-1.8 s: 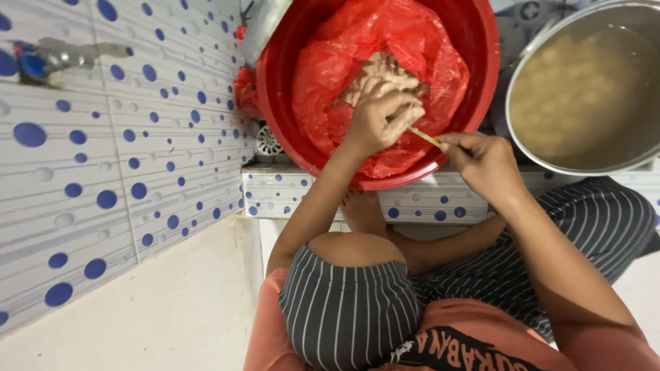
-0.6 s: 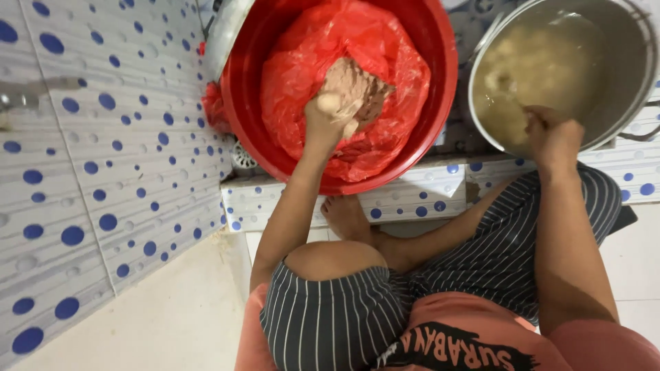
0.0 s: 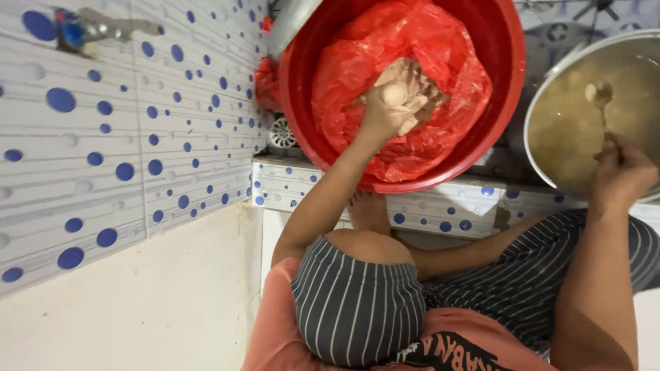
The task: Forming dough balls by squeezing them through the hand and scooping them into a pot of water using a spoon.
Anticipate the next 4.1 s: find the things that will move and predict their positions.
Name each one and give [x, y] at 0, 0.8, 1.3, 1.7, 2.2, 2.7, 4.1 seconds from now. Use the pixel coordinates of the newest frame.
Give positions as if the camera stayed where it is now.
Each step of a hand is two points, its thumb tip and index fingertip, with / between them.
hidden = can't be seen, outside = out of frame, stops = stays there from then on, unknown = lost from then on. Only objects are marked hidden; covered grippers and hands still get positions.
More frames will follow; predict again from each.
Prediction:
gold metal spoon: [603, 116] [637, 120] [520, 88] [465, 93] [436, 106] [486, 131] [448, 140]
beige dough ball: [394, 95] [400, 89] [400, 94] [403, 91] [402, 92] [465, 105] hidden
left hand: [425, 99]/[419, 82] [428, 108]/[414, 78] [433, 100]/[413, 110] [431, 102]/[424, 76] [435, 103]/[427, 81] [417, 104]/[405, 113] [421, 91]/[422, 95]
right hand: [611, 140]/[607, 131] [629, 144]/[618, 153] [537, 117]/[535, 108] [495, 122]/[484, 111] [481, 140]/[455, 118] [501, 154]/[499, 146] [474, 156]/[467, 145]

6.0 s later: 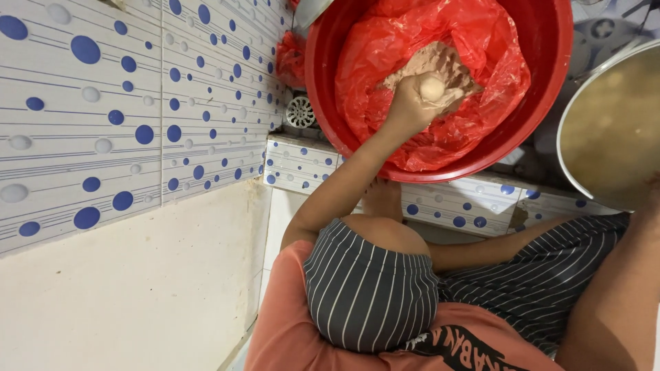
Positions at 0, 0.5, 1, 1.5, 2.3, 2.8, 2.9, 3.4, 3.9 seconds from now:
gold metal spoon: hidden hidden hidden [498, 101] [599, 131] [589, 122] [517, 142] [481, 144] [545, 142]
beige dough ball: [432, 89] [438, 86] [442, 89] [447, 91] [586, 100] hidden hidden hidden hidden
left hand: [459, 103]/[448, 87] [467, 102]/[460, 88] [470, 91]/[468, 87] [480, 106]/[474, 81] [448, 103]/[431, 110] [476, 106]/[462, 89] [475, 110]/[469, 86] [472, 115]/[466, 123] [452, 94]/[443, 95]

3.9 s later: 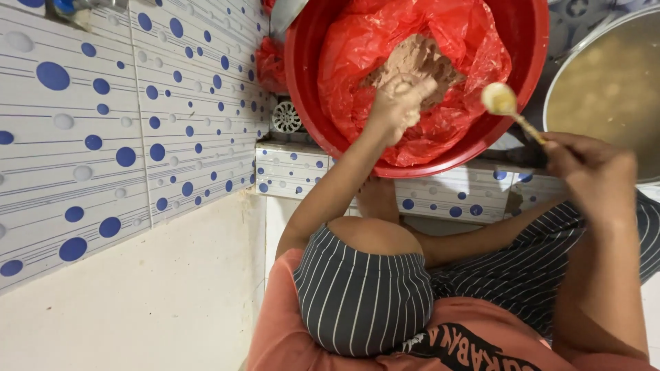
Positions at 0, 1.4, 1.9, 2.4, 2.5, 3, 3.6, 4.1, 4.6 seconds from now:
gold metal spoon: [523, 123] [560, 116] [556, 115] [480, 89] [469, 91] [455, 130] [639, 157] [624, 116] [626, 111]
beige dough ball: hidden [411, 89] [415, 89] [420, 88] [420, 88] [433, 108] [618, 144] hidden hidden
left hand: [428, 84]/[420, 86] [440, 99]/[438, 83] [425, 80]/[429, 80] [450, 101]/[438, 94] [452, 103]/[445, 94] [428, 117]/[430, 112] [417, 107]/[410, 111] [416, 88]/[410, 88] [412, 74]/[430, 57]
right hand: [551, 147]/[543, 135] [584, 141]/[577, 131] [580, 141]/[573, 133] [512, 123]/[505, 108] [501, 122]/[492, 107] [477, 150]/[472, 140] [649, 178]/[646, 155] [635, 150]/[628, 139] [634, 142]/[624, 137]

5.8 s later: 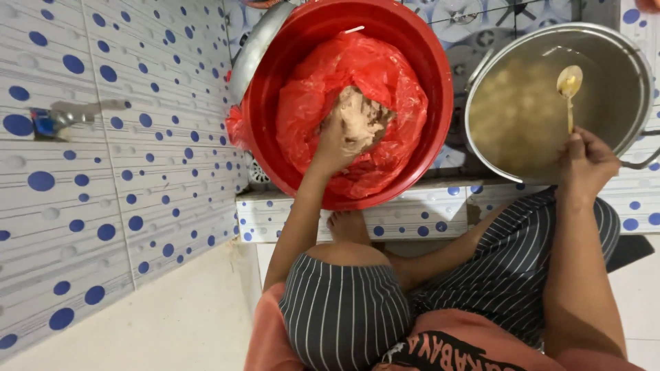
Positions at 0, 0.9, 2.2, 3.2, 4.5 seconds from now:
gold metal spoon: [570, 107] [567, 111] [558, 116] [559, 112] [460, 104]
left hand: [371, 138]/[351, 101] [342, 102]/[355, 100] [373, 108]/[365, 104] [363, 98]/[366, 93] [375, 108]/[372, 119]
right hand: [574, 135]/[570, 128] [572, 136]/[565, 127] [565, 140]/[560, 130] [566, 137]/[560, 128] [484, 132]/[482, 122]

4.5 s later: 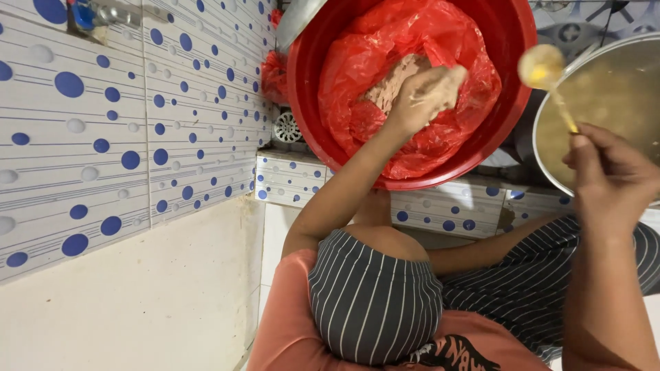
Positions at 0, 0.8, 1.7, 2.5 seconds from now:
gold metal spoon: [559, 101] [461, 107] [659, 100] [645, 136]
left hand: [461, 85]/[453, 97] [458, 104]/[455, 93] [403, 104]/[408, 90] [412, 115]/[409, 113]
right hand: [580, 138]/[580, 126] [491, 134]/[484, 125] [654, 132]/[659, 109] [648, 158]/[645, 145]

